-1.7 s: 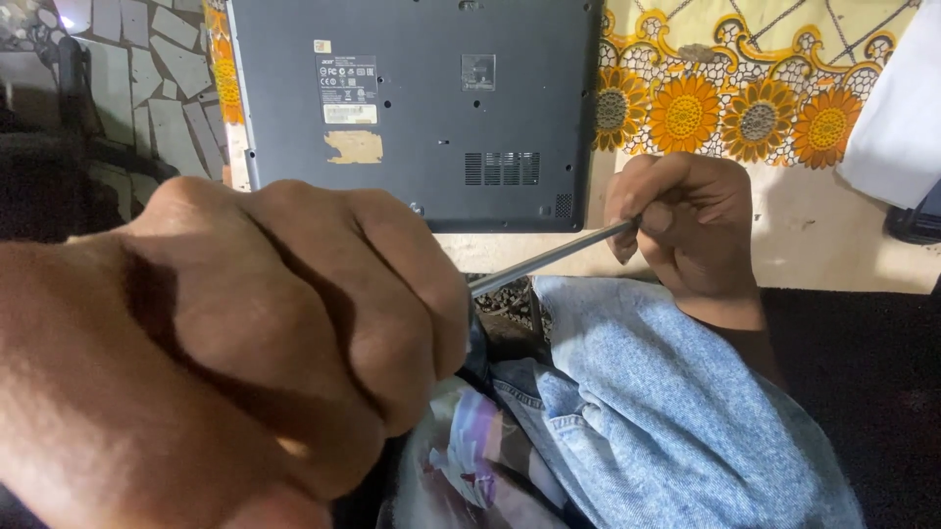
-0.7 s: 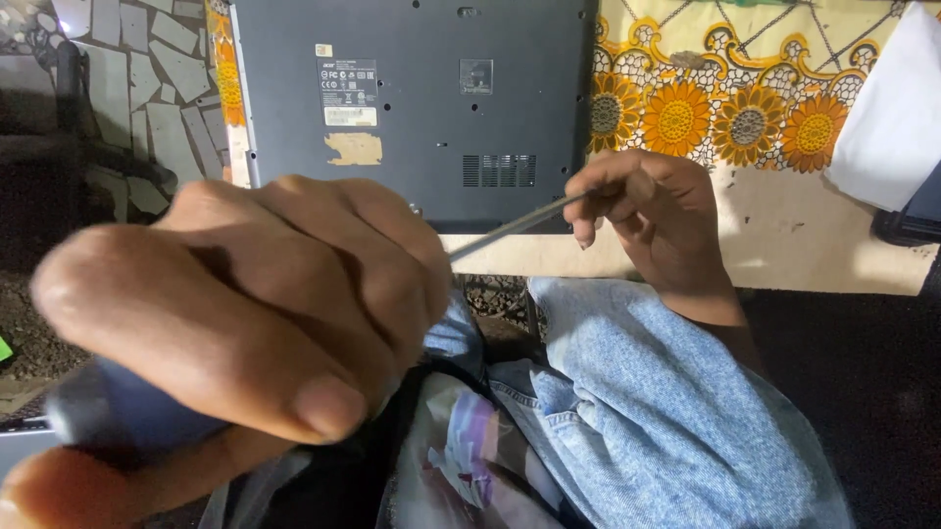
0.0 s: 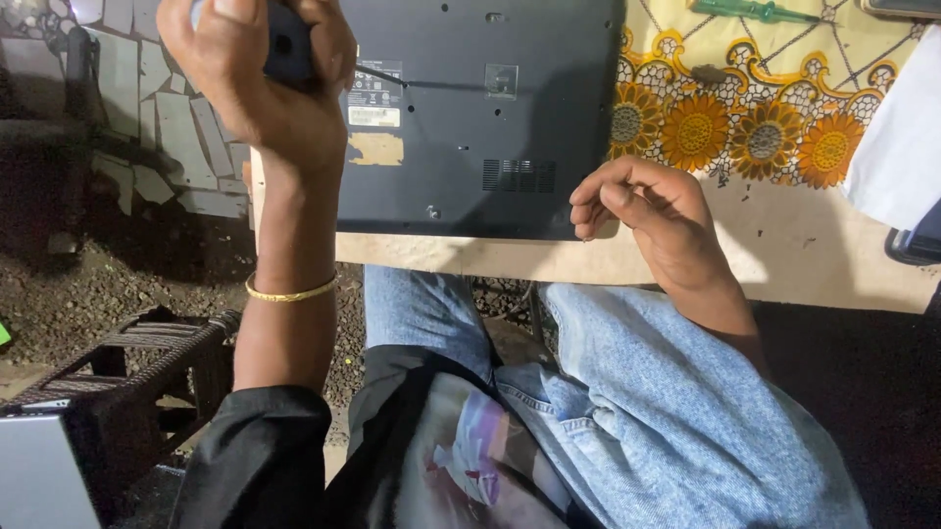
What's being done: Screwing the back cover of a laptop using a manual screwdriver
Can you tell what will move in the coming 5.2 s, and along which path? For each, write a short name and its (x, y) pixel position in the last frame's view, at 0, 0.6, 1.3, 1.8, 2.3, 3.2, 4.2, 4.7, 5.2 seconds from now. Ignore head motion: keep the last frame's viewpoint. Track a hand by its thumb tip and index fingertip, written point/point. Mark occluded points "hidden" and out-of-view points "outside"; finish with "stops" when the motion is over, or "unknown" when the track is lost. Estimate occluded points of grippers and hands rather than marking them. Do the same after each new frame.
blue-handled screwdriver: (306, 56) (352, 51) (320, 47) (322, 43) (317, 43) (445, 140) (453, 140) (465, 154) (468, 169)
left hand: outside/(308, 50) outside (243, 4)/(327, 17) outside/(329, 14) outside/(324, 19) (352, 68)/(490, 90) (360, 76)/(501, 94) (380, 101)/(516, 114) (389, 129)/(519, 131)
right hand: (608, 190)/(580, 200) (603, 188)/(577, 198) (607, 178)/(585, 189) (610, 177)/(588, 187) (609, 175)/(589, 186) (555, 201)/(551, 179) (555, 196)/(566, 187) (553, 196)/(569, 190) (552, 204)/(567, 191)

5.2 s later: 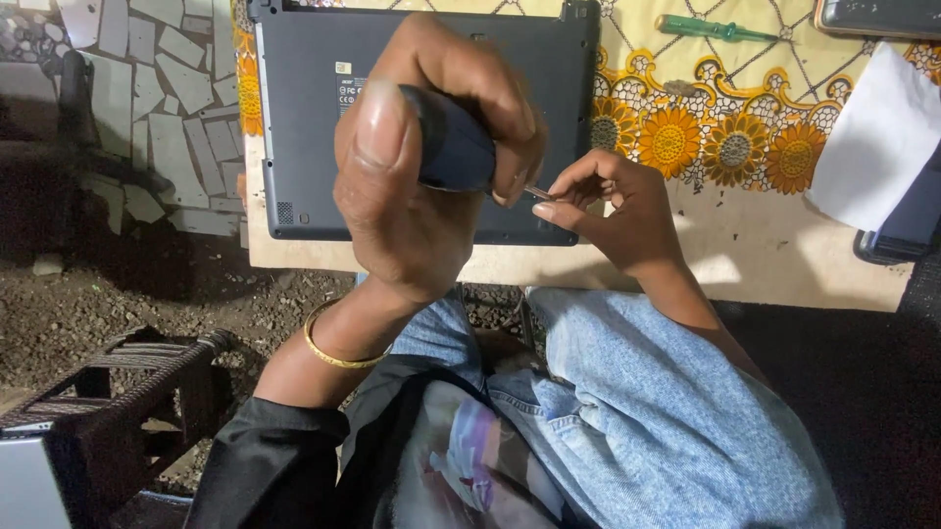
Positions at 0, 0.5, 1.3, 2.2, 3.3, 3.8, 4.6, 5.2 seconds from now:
blue-handled screwdriver: (463, 151) (461, 213) (507, 259) (531, 253) (560, 238) (597, 237) (618, 233) (621, 260)
left hand: (396, 110)/(507, 121) (431, 181)/(487, 199) (527, 275)/(553, 260) (526, 268)/(582, 259) (547, 244)/(593, 242) (623, 240)/(638, 251) (655, 239)/(652, 250) (681, 284)/(690, 268)
right hand: (541, 208)/(555, 196) (540, 208)/(543, 204) (548, 210)/(543, 201) (587, 225)/(568, 201) (572, 231)/(568, 225) (603, 205)/(600, 227) (606, 214)/(611, 229) (613, 237)/(620, 240)

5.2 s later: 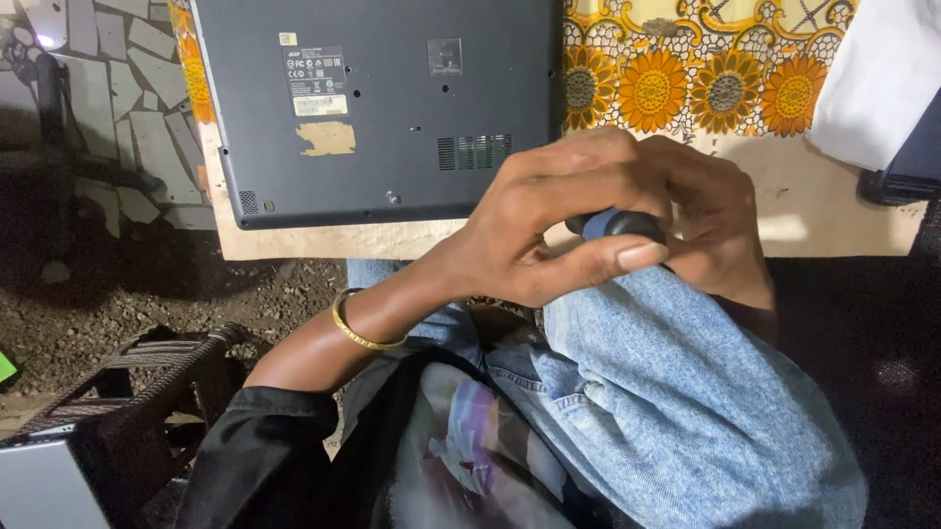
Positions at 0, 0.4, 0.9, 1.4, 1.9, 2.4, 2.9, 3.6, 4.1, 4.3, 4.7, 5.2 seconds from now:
blue-handled screwdriver: (606, 225) (622, 222) (654, 195) (632, 216) (617, 203) (504, 129) (144, 152) outside outside outside outside outside
left hand: (649, 250)/(664, 230) (645, 271)/(659, 207) (650, 261)/(743, 219) (612, 238)/(686, 191) (655, 261)/(731, 216) (529, 133)/(508, 58) (5, 111)/outside outside outside outside outside outside
right hand: (604, 200)/(612, 203) (605, 206)/(616, 200) (586, 206)/(604, 186) (596, 243)/(619, 203) (591, 210)/(612, 199) (580, 200)/(582, 108) (447, 218)/(439, 187) (347, 230)/(382, 222) (356, 226)/(392, 217) (360, 219)/(391, 213) (360, 215)/(393, 207) (358, 208)/(389, 202)

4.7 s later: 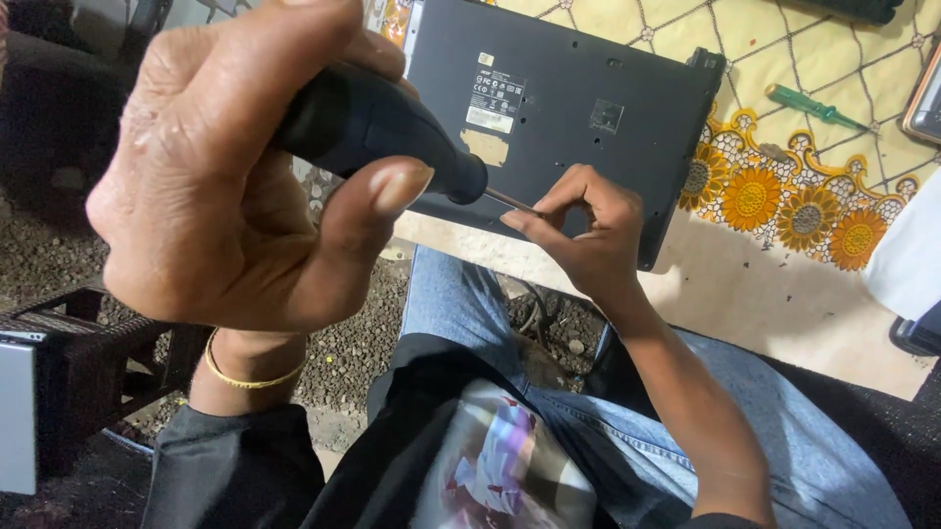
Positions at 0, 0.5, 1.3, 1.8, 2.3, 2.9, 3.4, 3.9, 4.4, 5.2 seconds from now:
blue-handled screwdriver: (400, 141) (399, 149) (366, 176) (352, 185) (275, 84) (296, 120) (415, 141) (431, 142) (418, 120) (465, 145)
dark gray Acer laptop: (541, 129) (541, 129) (541, 129) (541, 129) (545, 128) (605, 123) stops
left hand: (409, 154)/(334, 12) (441, 149)/(333, 27) (410, 171)/(264, 60) (399, 174)/(238, 69) (304, 49)/(207, 0) (348, 116)/(257, 53) (461, 136)/(411, 78) (468, 139)/(435, 85) (445, 146)/(476, 73) (447, 130)/(473, 76)
right hand: (506, 212)/(540, 215) (504, 206)/(538, 209) (527, 218)/(537, 215) (515, 224)/(527, 198) (482, 239)/(486, 160) (591, 243)/(578, 208) (593, 245)/(583, 216) (593, 246)/(585, 218) (590, 247)/(584, 218) (455, 153)/(456, 126)

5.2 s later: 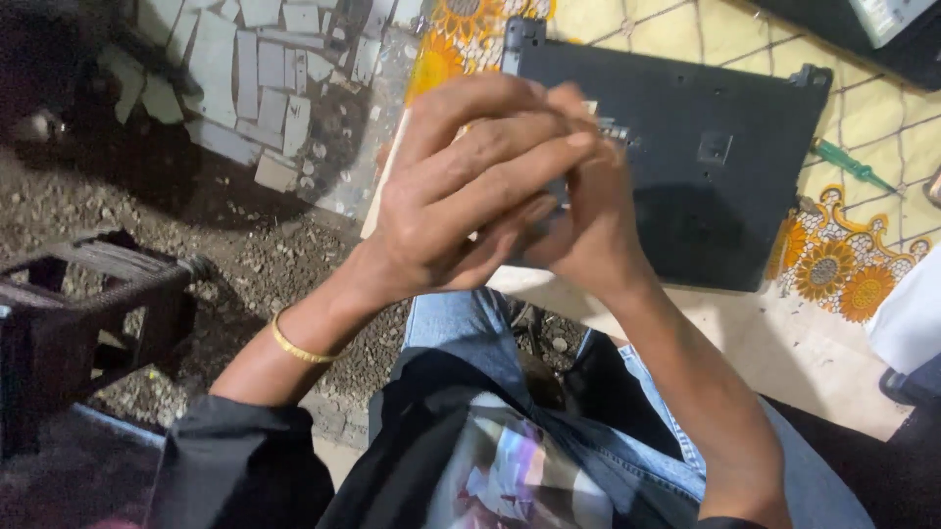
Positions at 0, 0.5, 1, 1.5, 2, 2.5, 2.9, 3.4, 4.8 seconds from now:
blue-handled screwdriver: (541, 203) (538, 176) (556, 212) (557, 152) (546, 188) (569, 172) (554, 179) (412, 138) (434, 185)
left hand: (545, 206)/(581, 150) (592, 210)/(601, 147) (542, 202)/(580, 161) (609, 197)/(622, 141) (559, 189)/(601, 148) (554, 162)/(616, 125) (562, 183)/(582, 135) (442, 134)/(392, 39) (461, 137)/(449, 125)
right hand: (517, 198)/(519, 167) (550, 173)/(551, 165) (511, 211)/(526, 171) (536, 145)/(552, 152) (522, 196)/(520, 143) (520, 176)/(546, 172) (509, 182)/(531, 122) (601, 210)/(607, 176) (780, 323)/(798, 320)

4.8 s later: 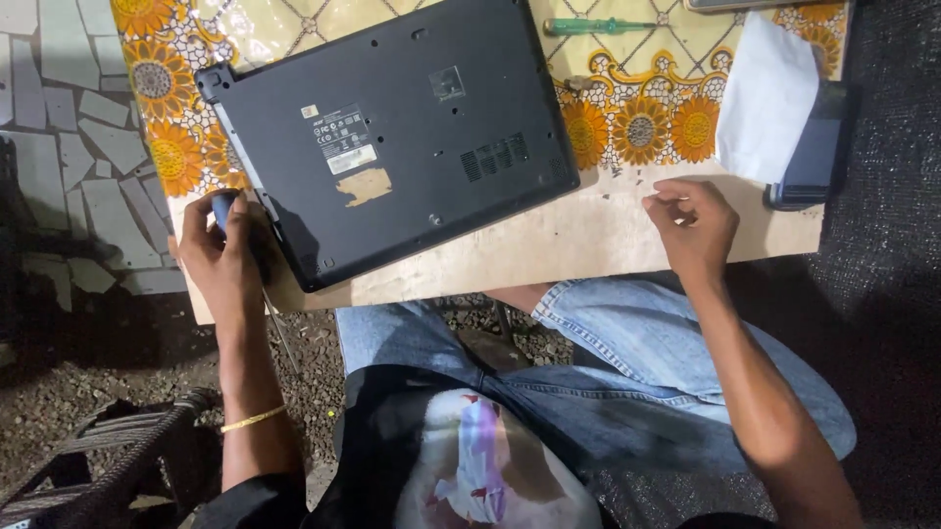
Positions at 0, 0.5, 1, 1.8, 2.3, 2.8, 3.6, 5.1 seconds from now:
blue-handled screwdriver: (244, 250) (249, 251) (235, 279) (283, 373) (279, 374) (294, 403) (154, 382) (141, 342)
left hand: (236, 198)/(228, 193) (239, 198)/(231, 193) (178, 224)/(186, 219) (168, 414)/(273, 361) (181, 424)/(288, 368) (216, 480)/(320, 398) (54, 448)/(155, 373) (115, 359)/(164, 321)
right hand: (645, 198)/(656, 187) (645, 184)/(647, 180) (714, 169)/(733, 172) (470, 293)/(471, 280) (468, 301)/(471, 283) (463, 301)/(469, 290) (459, 278)/(456, 279) (473, 268)/(463, 272)

